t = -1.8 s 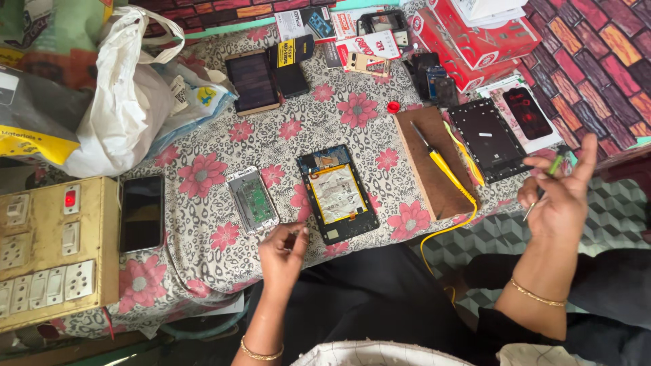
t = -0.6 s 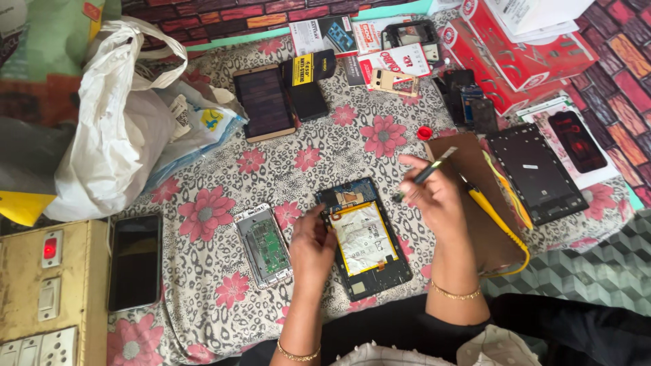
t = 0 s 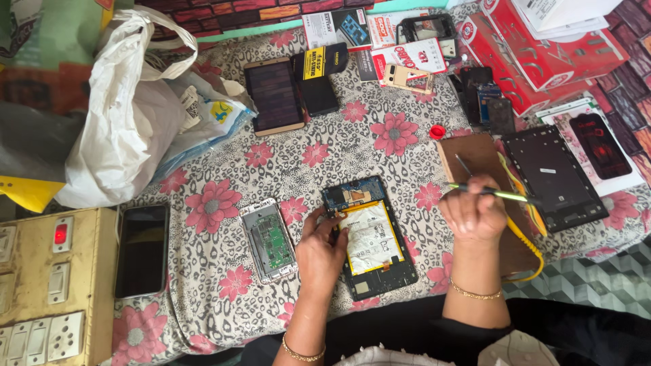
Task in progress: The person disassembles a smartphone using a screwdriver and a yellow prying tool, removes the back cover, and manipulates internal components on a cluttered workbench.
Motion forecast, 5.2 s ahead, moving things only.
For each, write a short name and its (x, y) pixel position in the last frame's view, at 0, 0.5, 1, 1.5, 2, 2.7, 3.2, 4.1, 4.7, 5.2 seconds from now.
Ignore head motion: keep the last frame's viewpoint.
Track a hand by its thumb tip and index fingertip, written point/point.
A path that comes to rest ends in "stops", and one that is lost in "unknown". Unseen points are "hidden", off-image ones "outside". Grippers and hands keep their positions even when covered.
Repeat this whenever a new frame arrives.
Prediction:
green and black screwdriver: (493, 193) (360, 152) (346, 176) (340, 173) (336, 177) (328, 184) (328, 184) (340, 175) (351, 168) (348, 176)
right hand: (492, 201)/(470, 190) (344, 168)/(338, 163) (341, 191)/(339, 174) (336, 189)/(338, 147) (332, 193)/(332, 154) (327, 196)/(319, 168) (333, 194)/(317, 169) (337, 185)/(337, 155) (352, 173)/(359, 135) (350, 179)/(353, 140)

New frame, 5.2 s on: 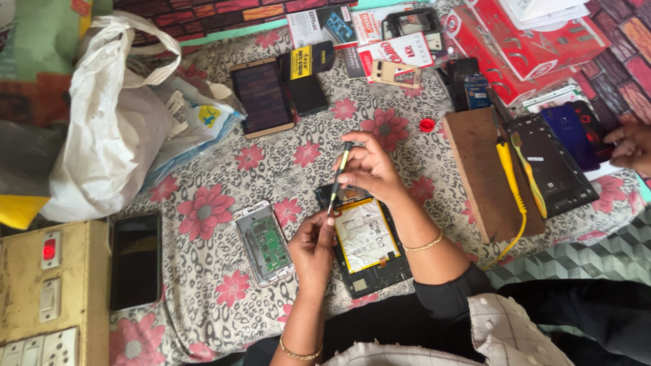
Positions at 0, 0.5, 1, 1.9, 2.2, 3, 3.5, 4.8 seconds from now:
green and black screwdriver: (340, 175) (340, 170) (480, 138) (582, 224) hidden hidden (503, 262) hidden
black tablet back cover: (548, 164) (548, 164) (548, 164) (548, 164) (543, 164) (618, 134) (478, 190) (446, 188)
left hand: (330, 222)/(330, 214) (324, 221)/(327, 220) (315, 220)/(321, 217) (325, 221)/(325, 218) (331, 222)/(330, 217) (331, 221)/(330, 218) (333, 222)/(332, 219) (339, 226)/(335, 222)
right hand: (342, 178)/(342, 139) (342, 174)/(344, 134) (487, 120)/(497, 100) (563, 209)/(569, 210) (565, 191)/(578, 201) (645, 167)/outside (513, 218)/(516, 218) (409, 188)/(391, 176)

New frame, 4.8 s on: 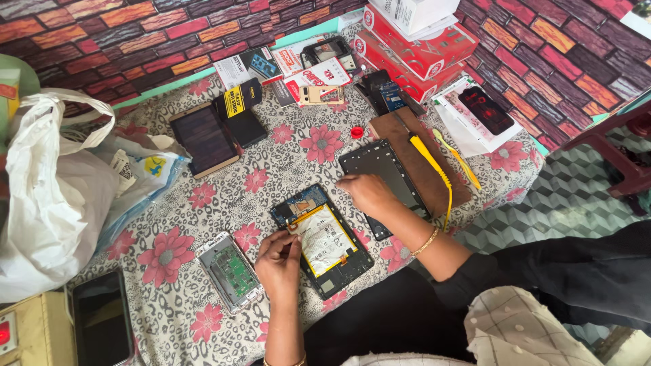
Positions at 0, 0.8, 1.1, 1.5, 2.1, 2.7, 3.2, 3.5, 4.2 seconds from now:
green and black screwdriver: hidden hidden hidden hidden hidden hidden hidden (412, 214) outside
black tablet back cover: (384, 183) (381, 192) (385, 184) (359, 202) (360, 201) (363, 202) (363, 197) stops
left hand: (297, 239)/(293, 236) (298, 240)/(294, 236) (297, 239)/(293, 235) (298, 240)/(294, 235) (343, 217)/(342, 212) (321, 209)/(323, 203) (300, 254)/(282, 240) (301, 256)/(282, 239) (294, 256)/(291, 247)
right hand: (356, 191)/(338, 184) (360, 173)/(358, 171) (351, 187)/(348, 186) (349, 186)/(346, 186) (365, 182)/(359, 180) (381, 188)/(380, 182) (385, 181)/(389, 178) (394, 183)/(393, 175) outside

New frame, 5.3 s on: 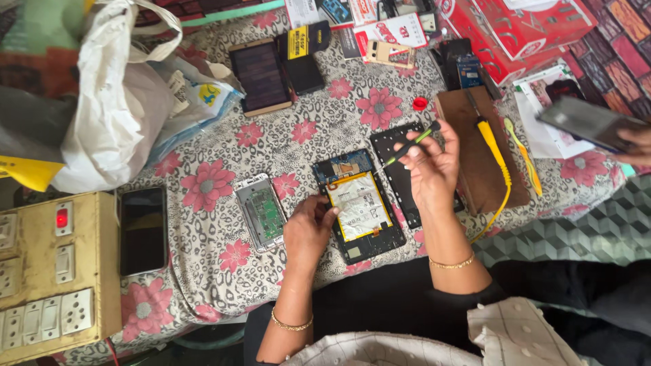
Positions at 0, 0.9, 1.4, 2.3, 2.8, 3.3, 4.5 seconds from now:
green and black screwdriver: (411, 145) (448, 162) (452, 162) (450, 162) (447, 161) (446, 161) (418, 153)
left hand: (337, 210)/(323, 202) (355, 259)/(343, 198) (356, 260)/(343, 196) (332, 262)/(341, 203) (334, 254)/(343, 220) (361, 256)/(359, 209) (379, 268)/(378, 219)
right hand: (415, 148)/(437, 122) (458, 163)/(480, 139) (461, 162)/(487, 139) (457, 161)/(488, 138) (452, 161)/(486, 136) (449, 160)/(485, 134) (414, 158)/(445, 135)

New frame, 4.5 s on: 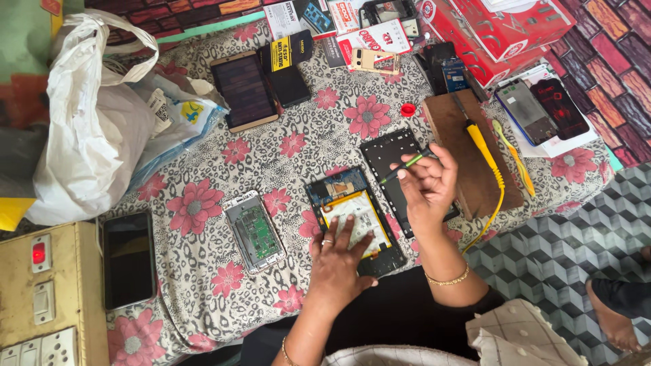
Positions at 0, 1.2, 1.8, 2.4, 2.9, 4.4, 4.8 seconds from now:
green and black screwdriver: (406, 166) (375, 176) (371, 178) (367, 175) (368, 176) stops
left hand: (374, 285)/(370, 235) (387, 268)/(361, 214) stops
right hand: (402, 172)/(432, 147) (369, 184)/(385, 165) (364, 184)/(376, 168) (362, 184)/(373, 165) (364, 184)/(374, 164) (360, 182)/(373, 162) (359, 183)/(375, 164)

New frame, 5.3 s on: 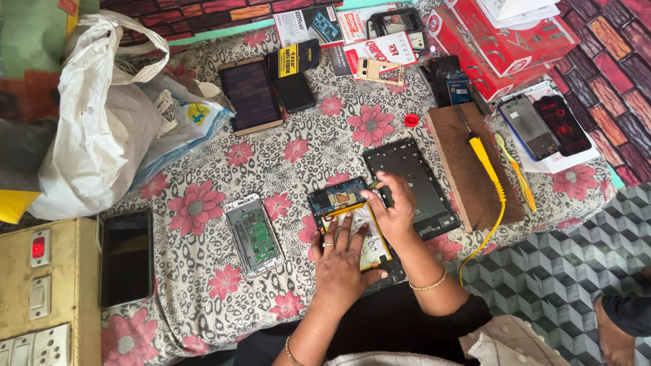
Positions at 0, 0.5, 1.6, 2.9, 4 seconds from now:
right hand: (363, 193)/(379, 174) (362, 193)/(379, 171) (366, 191)/(383, 168) (367, 189)/(388, 163) (369, 193)/(389, 169)

